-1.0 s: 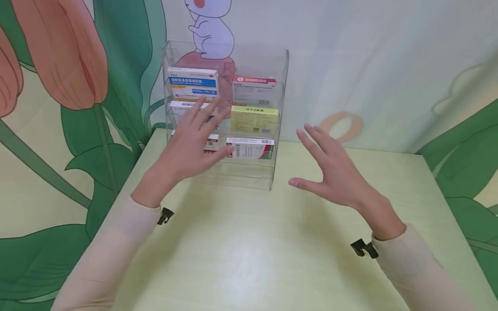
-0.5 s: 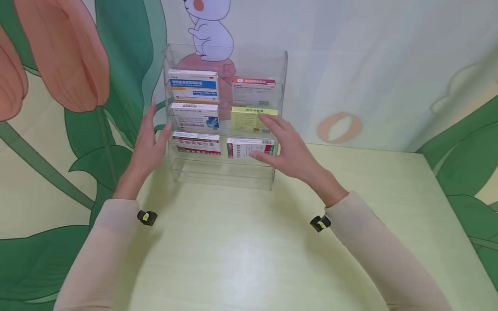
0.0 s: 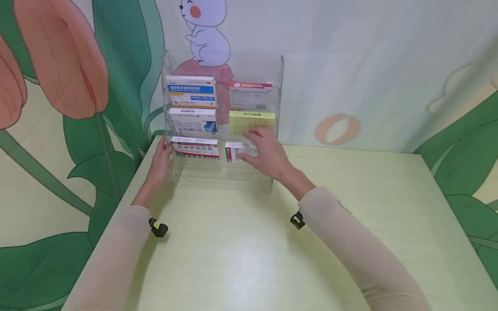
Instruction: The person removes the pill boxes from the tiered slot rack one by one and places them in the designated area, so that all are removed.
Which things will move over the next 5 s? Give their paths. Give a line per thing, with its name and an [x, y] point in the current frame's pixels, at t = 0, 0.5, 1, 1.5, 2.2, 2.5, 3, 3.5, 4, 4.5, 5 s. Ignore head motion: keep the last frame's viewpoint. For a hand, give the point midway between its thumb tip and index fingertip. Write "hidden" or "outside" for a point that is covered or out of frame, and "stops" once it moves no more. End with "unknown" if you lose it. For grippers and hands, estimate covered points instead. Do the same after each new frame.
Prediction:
white medicine box with green and magenta ends: [247, 152] [247, 153] [247, 152] [246, 153] [252, 134] [277, 131] [304, 139] [302, 161] [301, 166] stops
right hand: [242, 145] [246, 148] [247, 149] [247, 149] [265, 135] [290, 134] [308, 140] [307, 160] [306, 164] stops

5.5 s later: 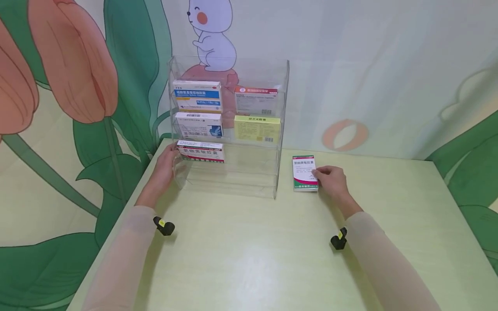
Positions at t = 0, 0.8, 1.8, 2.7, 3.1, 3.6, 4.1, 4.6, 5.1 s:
white medicine box with green and magenta side stripe: [201, 151] [201, 151] [201, 151] [201, 151] [200, 151] [207, 148] [214, 147] [243, 136] [306, 116]
right hand: [310, 170] [309, 169] [276, 132] [199, 152] [201, 155] [214, 150] [228, 148] [255, 139] [313, 122]

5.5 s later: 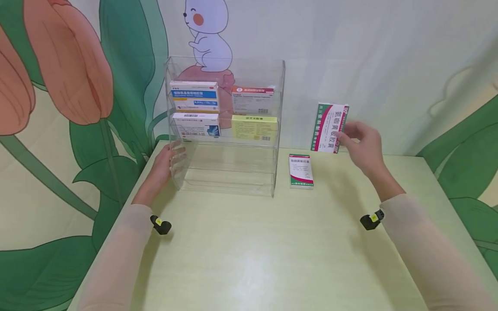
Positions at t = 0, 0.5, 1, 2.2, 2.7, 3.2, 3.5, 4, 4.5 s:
white medicine box with green and magenta side stripe: [329, 128] [331, 147] [329, 161] [327, 173] stops
right hand: [331, 131] [333, 149] [331, 161] [330, 173] [330, 174] [330, 172] [326, 156] [287, 125] [252, 126]

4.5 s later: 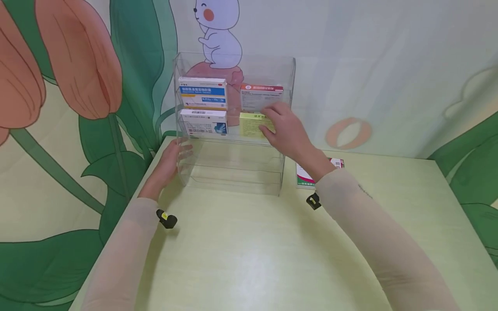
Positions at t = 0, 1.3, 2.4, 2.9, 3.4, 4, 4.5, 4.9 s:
yellow medicine box: [261, 126] [262, 127] [261, 127] [252, 122] [285, 109] [342, 129] [368, 165] [368, 179]
right hand: [260, 124] [257, 126] [258, 124] [258, 119] [296, 109] [347, 128] [370, 160] [370, 173]

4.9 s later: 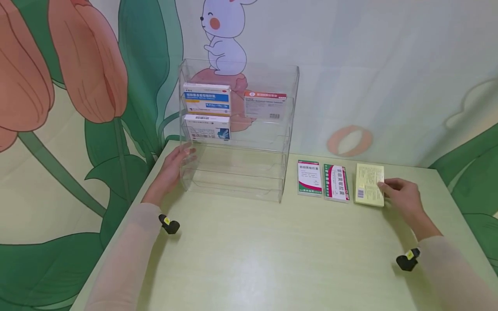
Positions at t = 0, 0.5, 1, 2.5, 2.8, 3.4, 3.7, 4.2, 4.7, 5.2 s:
right hand: [370, 180] [367, 181] [366, 182] [365, 183] [366, 180] [332, 142] [298, 132] [245, 126] [217, 133] [210, 133]

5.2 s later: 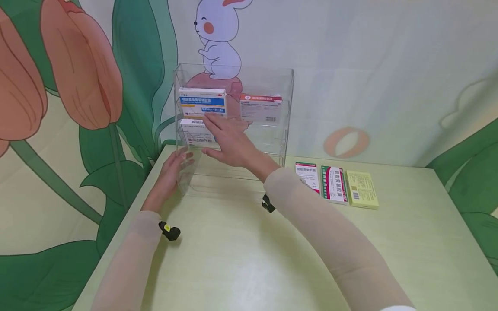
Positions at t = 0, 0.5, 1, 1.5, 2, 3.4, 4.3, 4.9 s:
white medicine box with blue picture: [203, 132] [207, 130] [215, 123] [218, 126] [237, 122] [377, 156] [399, 184] [395, 188]
right hand: [207, 137] [212, 134] [225, 128] [233, 128] [253, 125] [379, 159] [400, 182] [397, 184]

